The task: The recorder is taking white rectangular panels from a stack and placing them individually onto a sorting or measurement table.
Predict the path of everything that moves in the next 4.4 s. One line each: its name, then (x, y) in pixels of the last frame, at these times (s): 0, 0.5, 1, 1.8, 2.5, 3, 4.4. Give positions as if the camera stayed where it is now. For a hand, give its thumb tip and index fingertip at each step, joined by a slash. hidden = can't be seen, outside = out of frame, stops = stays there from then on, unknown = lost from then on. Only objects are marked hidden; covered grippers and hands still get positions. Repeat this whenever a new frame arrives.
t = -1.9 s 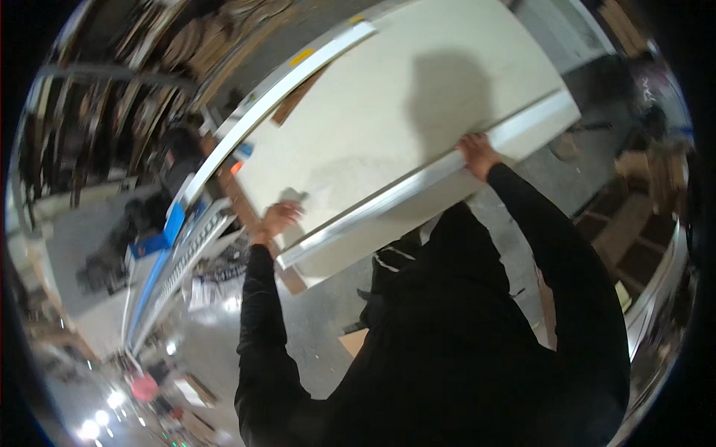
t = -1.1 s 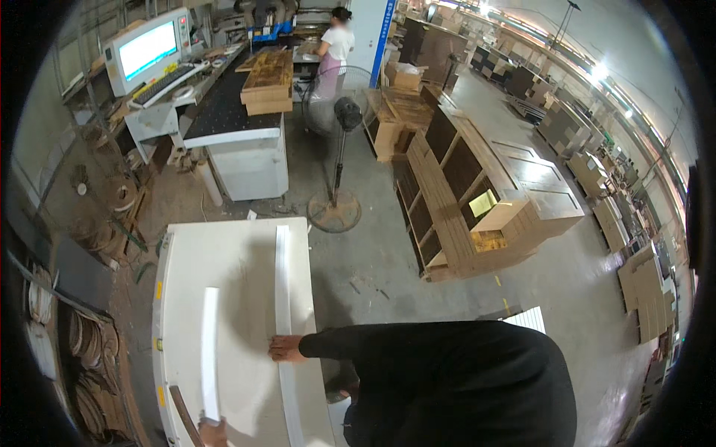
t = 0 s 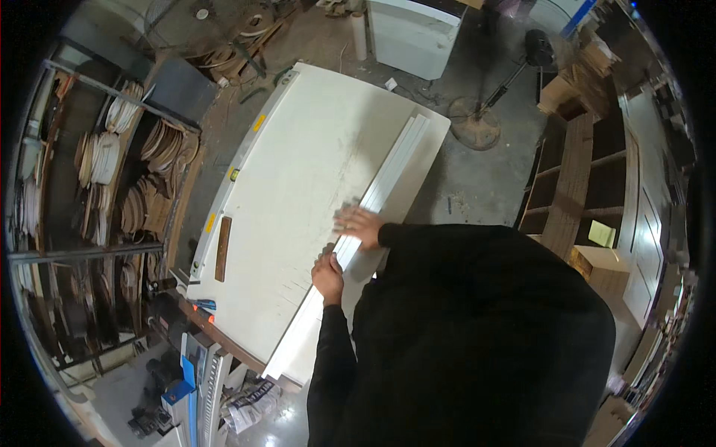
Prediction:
bundle of long white strips: (355, 241) (362, 223) (362, 220) (359, 222) (356, 228) stops
long white strip: (343, 238) (359, 215) (362, 210) (360, 213) (356, 219) stops
left hand: (333, 256)/(331, 255) (332, 251)/(331, 255) (339, 251)/(328, 250) (341, 248)/(328, 252) (356, 255)/(325, 249) stops
right hand: (360, 248)/(335, 226) (381, 207)/(363, 178) (404, 132)/(409, 115) (405, 130)/(409, 114) (408, 130)/(409, 115) (405, 127)/(406, 113) (405, 128)/(402, 109)

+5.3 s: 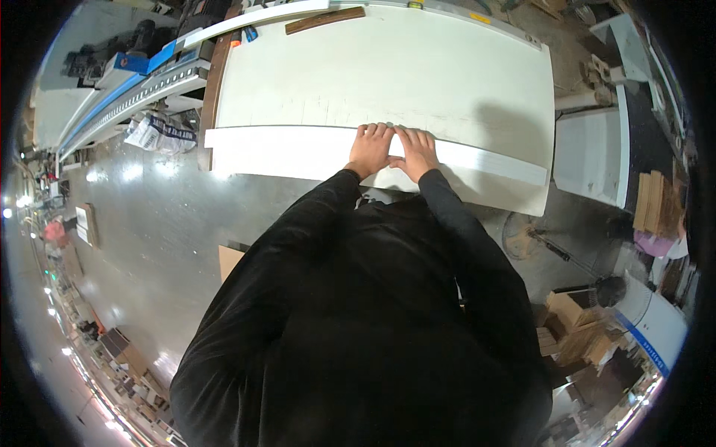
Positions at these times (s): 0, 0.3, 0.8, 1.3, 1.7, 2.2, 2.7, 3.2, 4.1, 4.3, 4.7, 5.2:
bundle of long white strips: (394, 145) (377, 145) (347, 145) (379, 155) (385, 154) (384, 151) (382, 150) (387, 148) (405, 146) (404, 144) (409, 145) (389, 141)
long white strip: (241, 21) (241, 21) (241, 21) (241, 21) (296, 10) (363, 101) (375, 120) (408, 136) (452, 147) (454, 146) (463, 149) (400, 134)
left hand: (400, 155)/(389, 129) (379, 157)/(372, 117) (284, 151)/(270, 122) (269, 49)/(257, 27) (269, 34)/(271, 19) (372, 120)/(379, 107) (375, 130)/(382, 126) (370, 128)/(376, 125) (368, 125)/(360, 124) (362, 123)/(356, 122) (371, 125)/(364, 125) (379, 127)/(377, 120)
right hand: (391, 166)/(396, 127) (402, 162)/(406, 135) (399, 165)/(407, 136) (395, 171)/(411, 146) (383, 167)/(399, 141) (381, 166)/(402, 118) (379, 164)/(400, 118) (369, 161)/(389, 117) (523, 163)/(538, 164) (521, 160)/(536, 160) (522, 163)/(537, 164) (524, 164)/(538, 166)

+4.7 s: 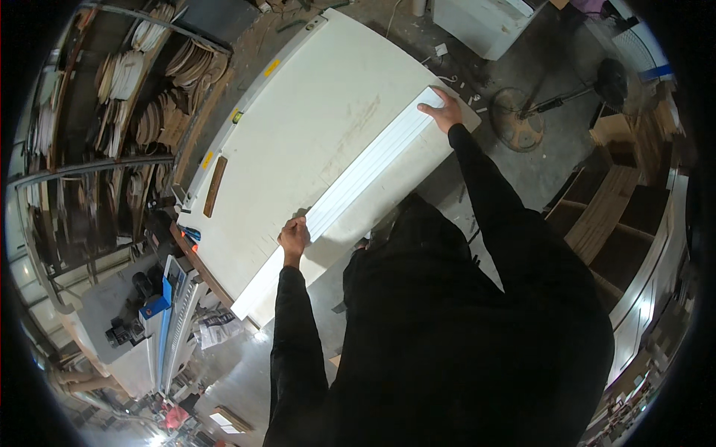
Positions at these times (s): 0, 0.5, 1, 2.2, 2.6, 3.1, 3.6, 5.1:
bundle of long white strips: (335, 203) (328, 210) (327, 209) (302, 233) (307, 233) (316, 237) (321, 237) (279, 281)
left hand: (303, 218)/(303, 219) (307, 215)/(304, 209) (310, 212)/(307, 211) (307, 254)/(282, 237) (308, 255)/(287, 236) (314, 259)/(291, 240) (316, 259)/(295, 240) (308, 255)/(298, 239)
right hand: (417, 107)/(431, 87) (427, 100)/(439, 83) (425, 93)/(439, 76) (340, 218)/(315, 191) (350, 210)/(327, 188) (367, 210)/(358, 185) (370, 198)/(348, 185) (338, 216)/(330, 190)

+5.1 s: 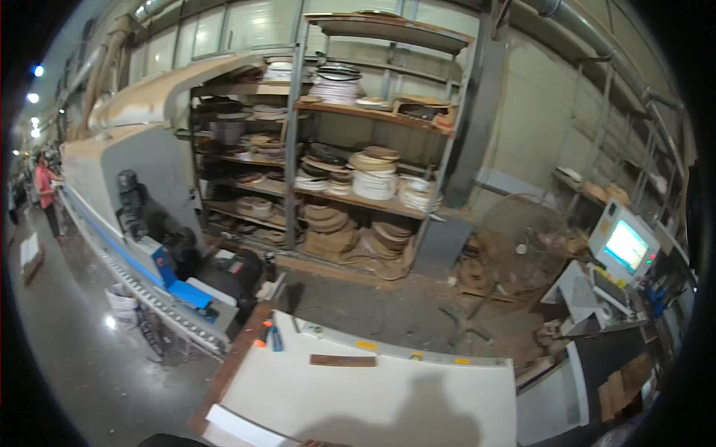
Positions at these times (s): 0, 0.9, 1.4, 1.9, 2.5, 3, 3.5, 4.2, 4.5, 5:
bundle of long white strips: (263, 437) outside outside outside outside outside outside outside outside outside
left hand: outside outside outside/(323, 446) outside outside outside/(334, 443) outside/(327, 441) outside/(330, 441) outside/(351, 442) outside/(347, 444)
right hand: outside/(376, 443) outside outside outside outside outside outside outside outside outside/(501, 440)

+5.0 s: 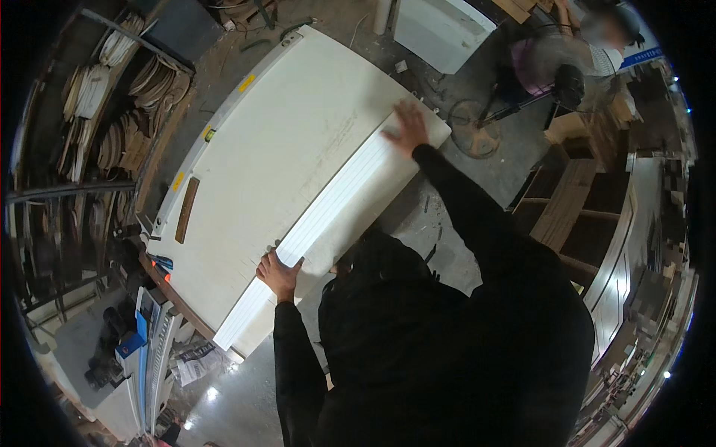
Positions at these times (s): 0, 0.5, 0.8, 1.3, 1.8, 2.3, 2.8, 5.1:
bundle of long white strips: (307, 229) (312, 223) (311, 222) (310, 224) (311, 226) (309, 228) (306, 226) (300, 244)
left hand: (301, 262)/(273, 249) (300, 261)/(272, 247) (300, 260)/(272, 246) (300, 260)/(272, 247) (299, 261)/(272, 249) (299, 263)/(272, 250) (302, 256)/(273, 243) (283, 289)/(259, 269)
right hand: (381, 132)/(396, 102) (398, 121)/(407, 103) (397, 121)/(407, 103) (398, 121)/(406, 103) (394, 122)/(402, 105) (396, 124)/(408, 108) (396, 131)/(418, 111) (319, 245)/(297, 222)

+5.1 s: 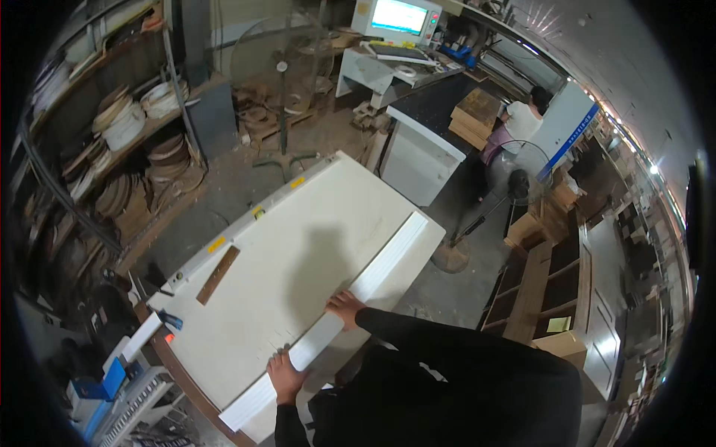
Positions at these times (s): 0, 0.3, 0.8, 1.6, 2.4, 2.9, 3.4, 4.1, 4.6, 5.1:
bundle of long white strips: (330, 325) (330, 323) (323, 331) (334, 323) (347, 307) stops
long white strip: (141, 337) (141, 337) (141, 337) (170, 301) (189, 296) (314, 266) (352, 261) (355, 280) (385, 258) (385, 260)
left hand: (310, 369)/(285, 347) (301, 377)/(275, 357) (302, 371)/(278, 352) (165, 310)/(147, 302) (195, 310)/(184, 300) (277, 310)/(273, 297) (301, 295)/(293, 296) (295, 334)/(291, 333) stops
right hand: (344, 329)/(326, 307) (345, 329)/(326, 308) (350, 323)/(333, 303) (342, 330)/(325, 312) (340, 327)/(325, 314) (331, 332)/(317, 316) (325, 323)/(317, 315) (332, 338)/(313, 311) (402, 228)/(410, 211) (401, 227)/(406, 215)

